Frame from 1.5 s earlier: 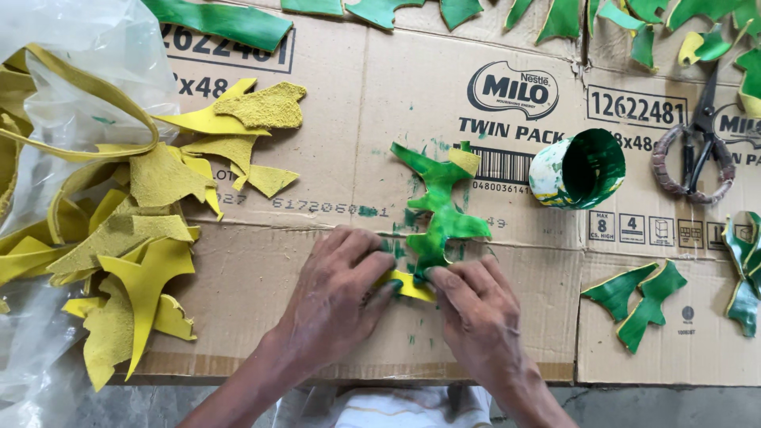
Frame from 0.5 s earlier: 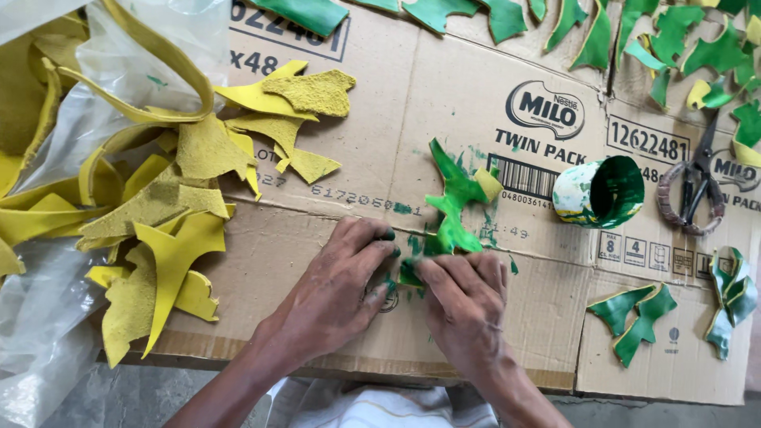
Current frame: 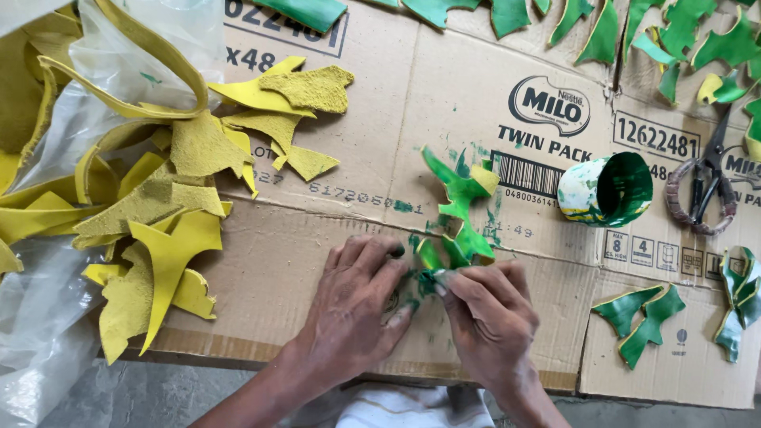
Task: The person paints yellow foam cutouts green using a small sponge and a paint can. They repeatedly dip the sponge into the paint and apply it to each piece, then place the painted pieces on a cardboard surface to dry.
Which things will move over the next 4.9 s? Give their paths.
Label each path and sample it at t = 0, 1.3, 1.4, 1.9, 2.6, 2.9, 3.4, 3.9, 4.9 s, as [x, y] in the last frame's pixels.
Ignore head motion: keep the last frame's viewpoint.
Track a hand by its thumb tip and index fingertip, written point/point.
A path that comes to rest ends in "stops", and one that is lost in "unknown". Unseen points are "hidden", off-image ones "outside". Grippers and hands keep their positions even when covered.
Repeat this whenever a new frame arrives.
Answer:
small green paint-soaked sponge: [428, 282] [516, 290] [508, 287] [503, 286] [516, 273] [519, 271] [463, 343] [535, 310] [578, 295]
large jagged green-painted foam cutout: [460, 212] [425, 200] [422, 199] [423, 195] [417, 197] [414, 196] [418, 195] [463, 228] [472, 238]
left hand: [405, 318]/[406, 261] [488, 275]/[543, 260] [489, 273]/[542, 255] [480, 273]/[505, 268] [481, 275]/[496, 269] [481, 271]/[492, 264] [480, 269]/[522, 258] [429, 270]/[473, 212] [496, 245]/[504, 207]
right hand: [442, 286]/[443, 275] [510, 294]/[519, 278] [503, 294]/[511, 279] [500, 296]/[512, 278] [511, 281]/[524, 271] [515, 281]/[527, 272] [471, 353]/[481, 338] [534, 317]/[552, 307] [571, 301]/[603, 290]

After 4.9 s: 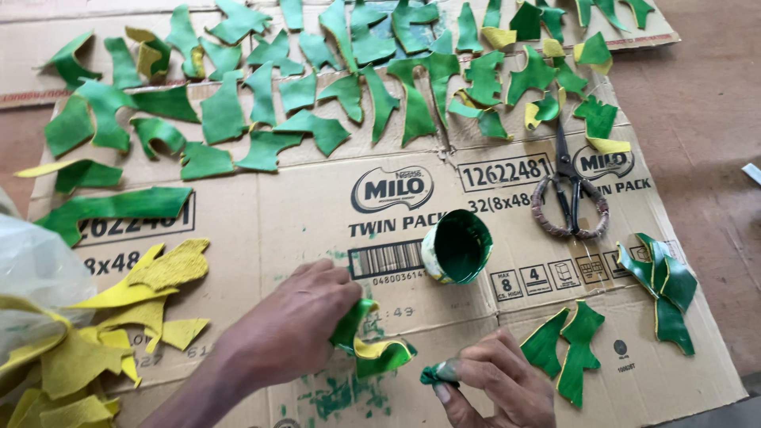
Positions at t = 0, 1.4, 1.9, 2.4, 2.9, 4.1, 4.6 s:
small green paint-soaked sponge: [434, 374] [527, 321] [499, 329] [369, 369] [326, 382] [365, 378] [372, 373]
large jagged green-painted foam cutout: [366, 336] [561, 150] [529, 167] stops
yellow leaf-shaped foam cutout: [172, 266] [172, 266] [172, 266] [172, 266] [210, 297] [256, 296] [262, 310]
yellow triangular foam cutout: [125, 292] [125, 292] [125, 292] [125, 292] [108, 338] [143, 352] [143, 352]
left hand: [345, 353]/[345, 312] [546, 162]/[532, 136] [470, 235]/[480, 210] [283, 323]/[298, 299] [174, 340]/[182, 306] [229, 308]/[231, 297] [372, 312]/[348, 247]
right hand: [436, 381]/[449, 362] [531, 329]/[545, 307] [500, 330]/[516, 311] [376, 377]/[374, 354] [337, 388]/[328, 367] [369, 388]/[371, 363] [376, 380]/[379, 357]

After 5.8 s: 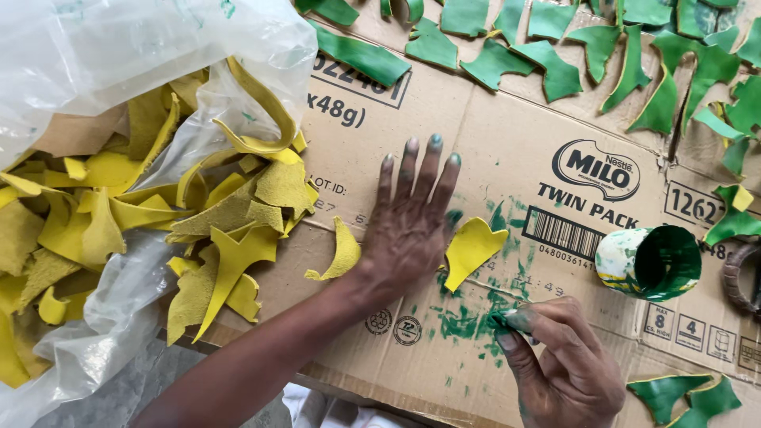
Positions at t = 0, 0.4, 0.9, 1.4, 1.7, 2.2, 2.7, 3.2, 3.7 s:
small green paint-soaked sponge: [502, 321] [509, 322] [561, 320] [569, 318] [566, 319] [597, 329] [623, 302] [648, 275] [672, 250]
yellow leaf-shaped foam cutout: [472, 250] [472, 250] [472, 250] [502, 272] [511, 258] [531, 257] [537, 260] [531, 264] [529, 270]
left hand: [451, 219]/[446, 158] [419, 229]/[429, 183] [428, 197]/[454, 166] [472, 252]/[491, 215] [482, 220]/[504, 194] [518, 261]/[515, 219] [512, 269]/[520, 220] [504, 297]/[525, 246] [507, 310]/[524, 249]
right hand: [498, 331]/[514, 309] [508, 330]/[525, 309] [561, 328]/[578, 312] [569, 326]/[588, 313] [564, 328]/[584, 315] [604, 337]/[624, 323] [655, 250]/[653, 240] [671, 251]/[665, 240] [689, 256]/[694, 242]

